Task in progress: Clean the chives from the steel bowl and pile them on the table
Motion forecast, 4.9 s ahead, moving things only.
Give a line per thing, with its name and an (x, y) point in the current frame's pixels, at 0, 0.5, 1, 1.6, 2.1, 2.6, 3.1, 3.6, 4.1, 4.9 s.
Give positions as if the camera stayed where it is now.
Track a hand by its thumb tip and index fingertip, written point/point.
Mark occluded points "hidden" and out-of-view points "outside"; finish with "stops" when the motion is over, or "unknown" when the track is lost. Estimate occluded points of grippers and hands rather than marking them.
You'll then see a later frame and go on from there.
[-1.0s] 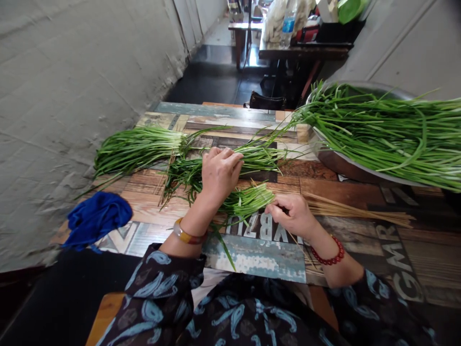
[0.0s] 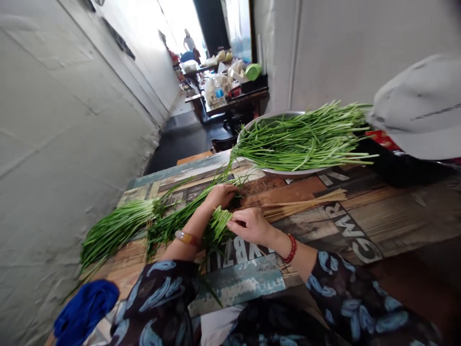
single chive stalk: hidden hidden hidden (183, 211) (200, 216) stops
left hand: (233, 194)/(240, 195) (219, 196)/(215, 187) (199, 213)/(199, 211) (189, 209)/(192, 209) (206, 213)/(208, 214) (208, 215)/(210, 211) (208, 215)/(208, 213) stops

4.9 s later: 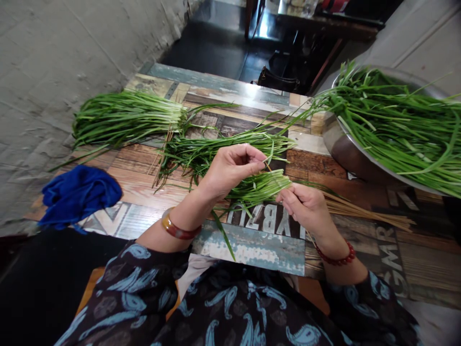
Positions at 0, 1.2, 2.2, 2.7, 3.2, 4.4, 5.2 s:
bunch of chives on a bamboo skewer: (262, 187) (262, 186) (261, 186) (260, 187) (260, 190) (250, 197) (252, 196)
left hand: (271, 166)/(265, 164) (270, 164)/(271, 166) (268, 166)/(265, 170) (271, 164)/(271, 169) (275, 173)/(269, 180) (229, 141)/(229, 145) (243, 142)/(241, 145)
right hand: (280, 192)/(275, 204) (281, 189)/(276, 202) (280, 189)/(275, 202) (281, 189)/(275, 201) (280, 189)/(276, 202) (281, 214)/(281, 227) (283, 205)/(279, 219)

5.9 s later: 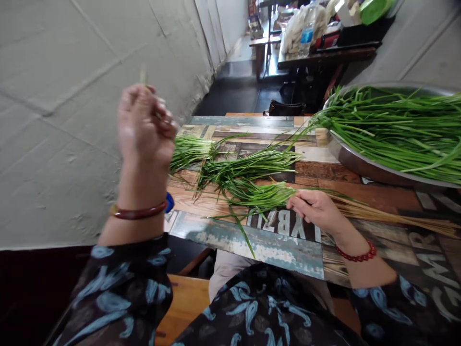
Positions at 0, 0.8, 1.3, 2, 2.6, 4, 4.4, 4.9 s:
bunch of chives on a bamboo skewer: (267, 196) (272, 192) (273, 189) (274, 189) (273, 191) (273, 197) (273, 189) (265, 187)
single chive stalk: (157, 111) (267, 168) (266, 166) (266, 166) (266, 168) hidden hidden hidden
left hand: (152, 85)/(148, 94) (278, 164)/(277, 169) (277, 167)/(275, 168) (276, 165)/(276, 170) (276, 168)/(276, 174) (277, 180)/(280, 180) (220, 156)/(224, 155) unknown
right hand: (288, 198)/(288, 211) (292, 189)/(289, 203) (293, 189)/(289, 203) (292, 190)/(288, 204) (291, 190)/(288, 204) (292, 198)/(291, 204) (293, 193)/(292, 200) (288, 188)/(285, 196)

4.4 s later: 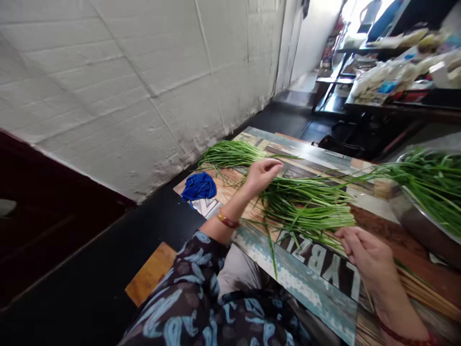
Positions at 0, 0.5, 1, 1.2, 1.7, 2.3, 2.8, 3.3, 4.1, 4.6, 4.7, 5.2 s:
right hand: (342, 229)/(335, 236) (339, 221)/(329, 229) (338, 218)/(328, 226) (338, 220)/(328, 227) (344, 221)/(331, 229) (344, 223)/(333, 234) (344, 225)/(333, 234) (342, 225)/(332, 235) (342, 226)/(333, 235) (340, 225)/(331, 235) (340, 225)/(331, 235) (338, 220)/(331, 231)

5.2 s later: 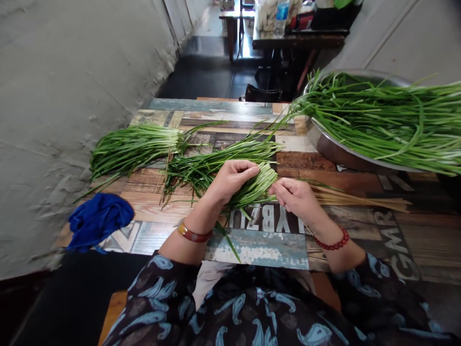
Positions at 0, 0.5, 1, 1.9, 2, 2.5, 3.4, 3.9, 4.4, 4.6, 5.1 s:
bunch of chives on a bamboo skewer: (254, 188) (255, 191) (252, 192) (256, 196) (254, 200) (248, 187) (249, 190) (252, 191) (249, 187) (249, 186) (239, 183)
left hand: (264, 170)/(260, 177) (267, 176)/(262, 177) (265, 176)/(264, 181) (264, 186)/(263, 187) (268, 195)/(263, 190) (258, 175)/(258, 176) (265, 171)/(269, 182) (269, 175)/(271, 185) (264, 172)/(265, 181) (264, 175)/(267, 182) (253, 163)/(258, 167)
right hand: (271, 184)/(271, 195) (272, 182)/(280, 196) (271, 181)/(278, 195) (272, 189)/(280, 200) (272, 190)/(279, 201) (272, 187)/(270, 190) (275, 187)/(275, 197) (276, 187)/(273, 196) (279, 185)/(275, 193) (278, 186)/(276, 194) (284, 188)/(278, 193)

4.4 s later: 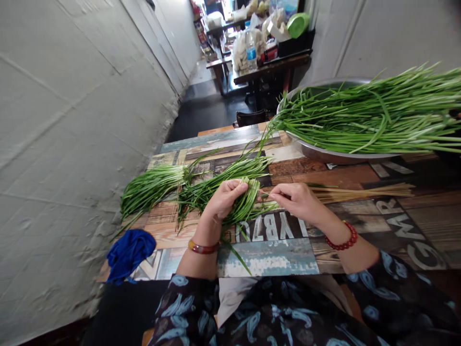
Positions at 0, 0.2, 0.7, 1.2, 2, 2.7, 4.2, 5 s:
bunch of chives on a bamboo skewer: (244, 202) (244, 201) (233, 200) (193, 112) (194, 156) (224, 143) hidden outside
left hand: (251, 186)/(257, 194) (252, 189)/(259, 194) (237, 182)/(247, 183) (156, 243)/(174, 218) (182, 171)/(201, 142) (190, 171)/(193, 98) (203, 234)/(208, 219) (216, 249)/(222, 242)
right hand: (270, 195)/(270, 202) (270, 196)/(271, 204) (272, 196)/(270, 202) (313, 59)/(300, 90) unknown

